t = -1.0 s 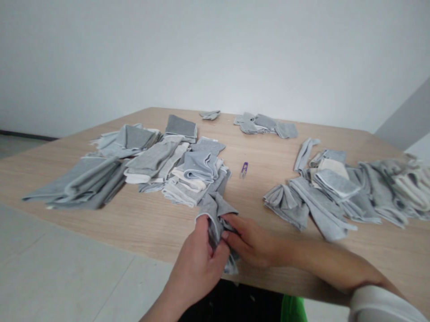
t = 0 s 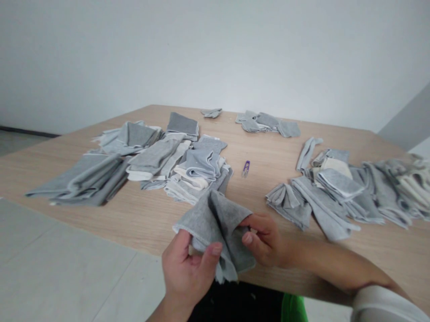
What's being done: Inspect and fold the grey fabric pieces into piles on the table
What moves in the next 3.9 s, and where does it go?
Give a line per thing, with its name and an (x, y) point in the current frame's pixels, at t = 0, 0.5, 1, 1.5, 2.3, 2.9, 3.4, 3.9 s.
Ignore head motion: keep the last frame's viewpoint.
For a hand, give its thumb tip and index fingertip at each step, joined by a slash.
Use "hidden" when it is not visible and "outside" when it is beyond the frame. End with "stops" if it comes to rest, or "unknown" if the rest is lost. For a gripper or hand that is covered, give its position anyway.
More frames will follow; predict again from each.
grey fabric piece with white edging: (216, 229) (215, 217) (213, 214) (212, 219) (224, 222) (222, 228) (224, 216) (171, 120)
left hand: (215, 237)/(207, 232) (193, 223)/(189, 217) (186, 217)/(164, 201) (179, 220)/(175, 213) (234, 250)/(238, 221) (216, 230)/(219, 224) (202, 228)/(206, 219) (221, 230)/(223, 225)
right hand: (241, 240)/(231, 237) (245, 202)/(248, 196) (243, 208)/(250, 184) (248, 195)/(243, 205) (230, 230)/(229, 236) (236, 227)/(224, 219) unknown

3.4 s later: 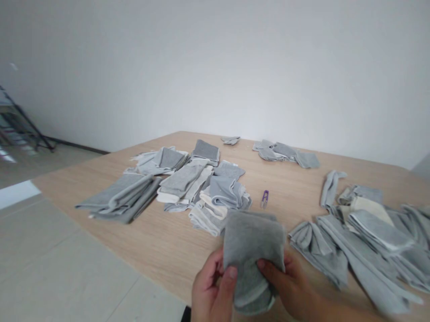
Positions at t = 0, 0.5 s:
grey fabric piece with white edging: (252, 255) (213, 155)
left hand: (231, 266)/(232, 254) (243, 270)/(245, 263)

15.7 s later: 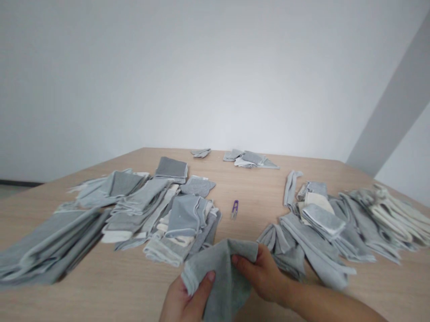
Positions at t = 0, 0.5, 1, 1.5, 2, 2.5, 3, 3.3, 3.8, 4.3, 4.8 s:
grey fabric piece with white edging: (222, 273) (247, 209) (247, 206) (248, 205) (236, 187) (191, 207) (189, 209) (186, 204) (183, 208) stops
right hand: (232, 260)/(223, 256) (250, 204)/(244, 203) (251, 202)/(247, 202) (259, 197)/(254, 199) (242, 179)/(240, 181) (193, 191)/(196, 193) (196, 193)/(204, 197) (189, 188)/(195, 191) (179, 191)/(186, 193) (215, 181)/(217, 182) (246, 185)/(249, 183)

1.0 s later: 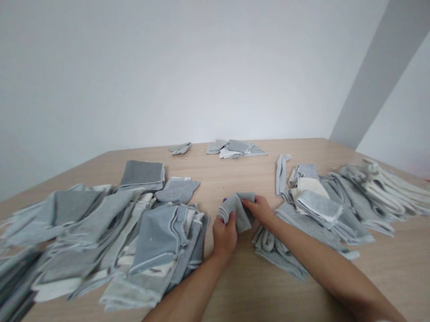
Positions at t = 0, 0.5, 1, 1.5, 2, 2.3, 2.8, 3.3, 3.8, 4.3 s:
grey fabric piece with white edging: (237, 208) (238, 207) (216, 197) (164, 225) (163, 228) (156, 224) (154, 229) stops
left hand: (234, 211)/(233, 206) (231, 211)/(230, 207) (239, 214)/(239, 215) (241, 216)/(241, 213) (243, 216)/(243, 215) (245, 217)/(244, 212) (243, 218)/(243, 214) (239, 224)/(239, 215) (250, 240)/(256, 235) (251, 240)/(256, 235)
right hand: (241, 202)/(237, 201) (249, 196)/(244, 198) (225, 182)/(222, 185) (166, 203)/(171, 204) (172, 204)/(183, 206) (160, 200)/(169, 202) (148, 206)/(158, 206) (196, 183)/(199, 182) (235, 180)/(237, 177) unknown

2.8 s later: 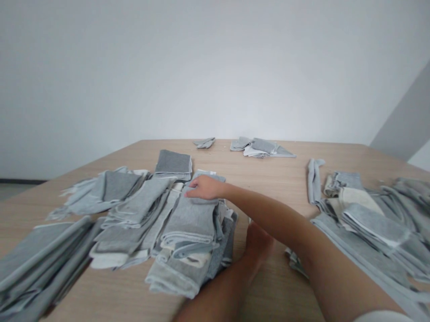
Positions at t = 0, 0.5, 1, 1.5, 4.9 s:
left hand: (278, 221)/(276, 217) (270, 227)/(270, 217) (285, 247)/(292, 242) (284, 246)/(290, 241) unknown
right hand: (185, 194)/(194, 196) (226, 177)/(229, 177) (262, 179)/(264, 176) unknown

